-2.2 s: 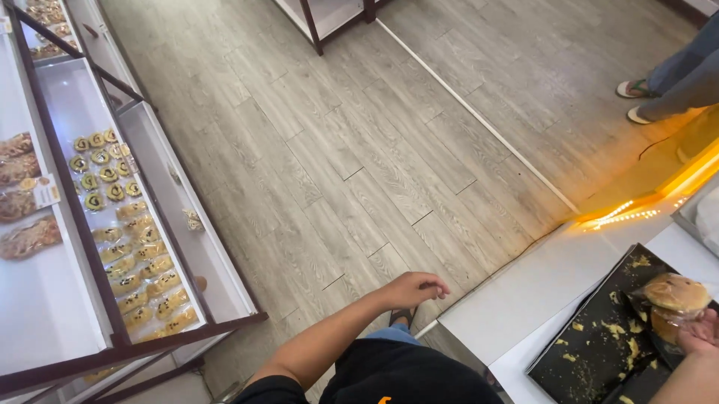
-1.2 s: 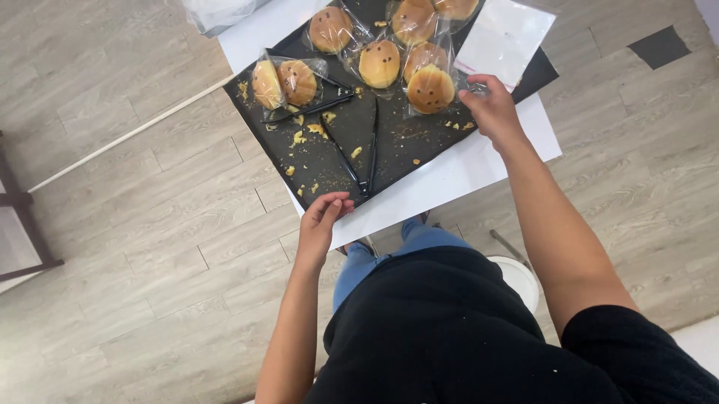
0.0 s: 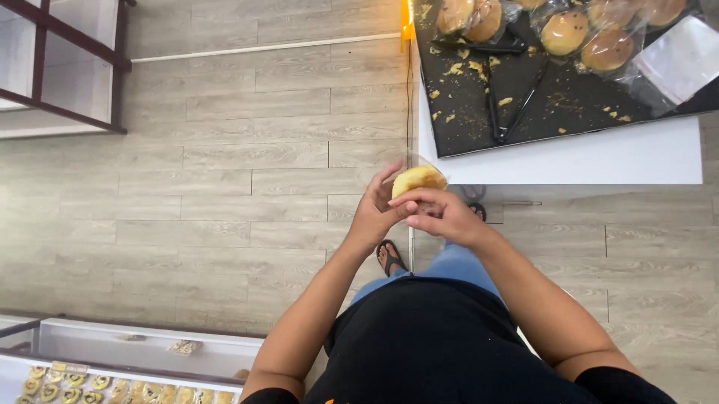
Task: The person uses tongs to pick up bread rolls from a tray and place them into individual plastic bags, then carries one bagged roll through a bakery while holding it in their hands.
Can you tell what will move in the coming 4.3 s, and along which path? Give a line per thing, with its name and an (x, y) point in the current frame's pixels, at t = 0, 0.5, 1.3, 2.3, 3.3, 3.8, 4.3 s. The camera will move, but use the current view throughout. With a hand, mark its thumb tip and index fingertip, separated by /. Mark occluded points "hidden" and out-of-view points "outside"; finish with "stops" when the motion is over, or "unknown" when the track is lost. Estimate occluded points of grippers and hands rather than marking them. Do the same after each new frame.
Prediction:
bread roll in clear bag: (418, 183) (406, 221) (497, 129) (441, 112) (415, 82) (445, 94) (477, 104)
left hand: (419, 207)/(403, 165) (398, 211)/(404, 188) (470, 111)/(485, 86) (422, 118)/(427, 98) (407, 89)/(420, 59) (431, 48)/(419, 24) (457, 80)/(469, 84)
right hand: (414, 218)/(402, 202) (416, 205)/(415, 188) (517, 106)/(516, 99) (429, 98)/(427, 83) (387, 128)/(401, 117) (476, 85)/(466, 83) (513, 78)/(499, 85)

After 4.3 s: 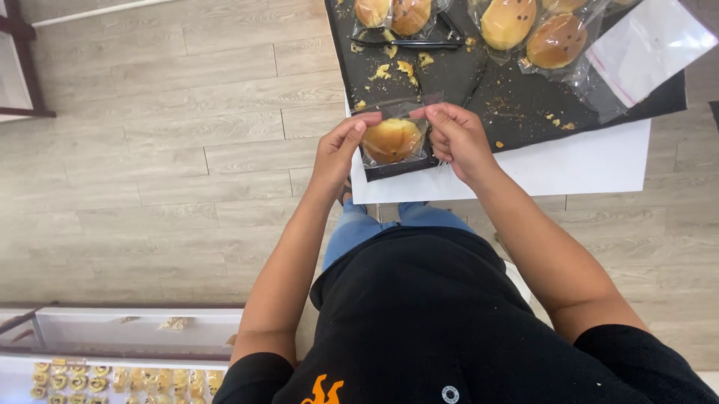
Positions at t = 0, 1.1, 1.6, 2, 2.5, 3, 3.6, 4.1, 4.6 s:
bread roll in clear bag: (392, 140) (386, 137) (382, 139) (383, 137) (385, 136) (374, 52) stops
bread roll in clear bag: (556, 40) (556, 40) (556, 40) (556, 40) (556, 40) (556, 40) (556, 40) (569, 42) (387, 176)
left hand: (363, 120)/(380, 118) (356, 139)/(356, 143) (353, 135)/(352, 136) (359, 142)/(365, 131) (362, 125)/(366, 120) (347, 35)/(343, 22) (330, 159)/(335, 151) (322, 164)/(333, 156) (342, 222)/(338, 171)
right hand: (430, 109)/(417, 114) (410, 154)/(405, 156) (385, 161)/(386, 151) (387, 153)/(391, 144) (405, 141)/(414, 141) (536, 116)/(533, 120) (582, 13)/(584, 20) (591, 26)/(594, 22) (433, 149)/(427, 149)

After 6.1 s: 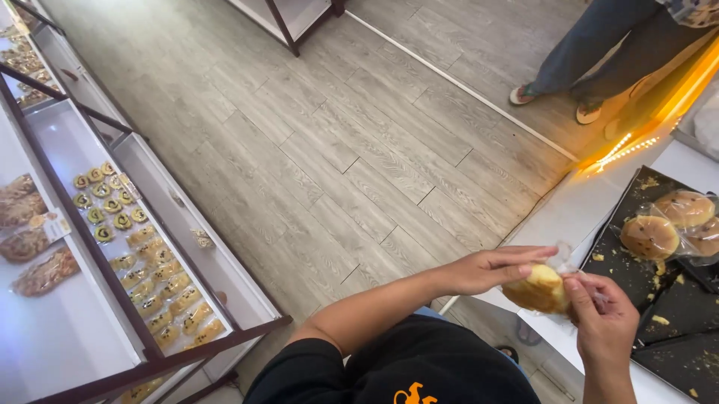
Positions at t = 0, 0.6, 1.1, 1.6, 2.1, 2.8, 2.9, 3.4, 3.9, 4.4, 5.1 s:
bread roll in clear bag: (536, 288) (675, 351) outside outside outside (511, 334) (466, 332) (386, 312) (398, 310) (490, 328) (541, 323)
left hand: (530, 270)/(555, 251) (665, 318)/(657, 298) (717, 332)/(718, 321) outside outside (513, 318)/(523, 313) (466, 310)/(475, 311) (380, 294)/(392, 291) (392, 295)/(408, 287) (489, 307)/(498, 292) (531, 309)/(537, 295)
right hand: (572, 282)/(572, 279) (718, 336)/(710, 335) outside outside outside (526, 317)/(523, 299) (478, 306)/(476, 291) (398, 290)/(399, 286) (417, 285)/(417, 286) (575, 272)/(576, 270) (658, 279)/(663, 282)

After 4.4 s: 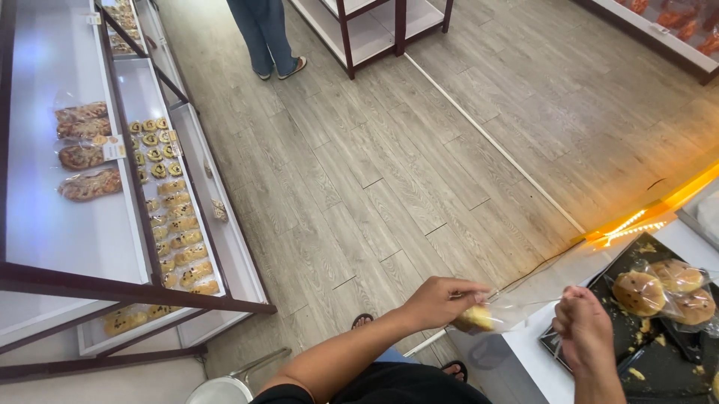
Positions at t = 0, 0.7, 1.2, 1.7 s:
bread roll in clear bag: (476, 318) (523, 326) (401, 260) (376, 259)
left hand: (479, 298)/(490, 289) (516, 310)/(524, 302) (398, 261)/(405, 252) (373, 273)/(381, 264)
right hand: (562, 300)/(564, 297) (638, 328)/(642, 332) (416, 294)/(434, 264) (370, 276)/(410, 250)

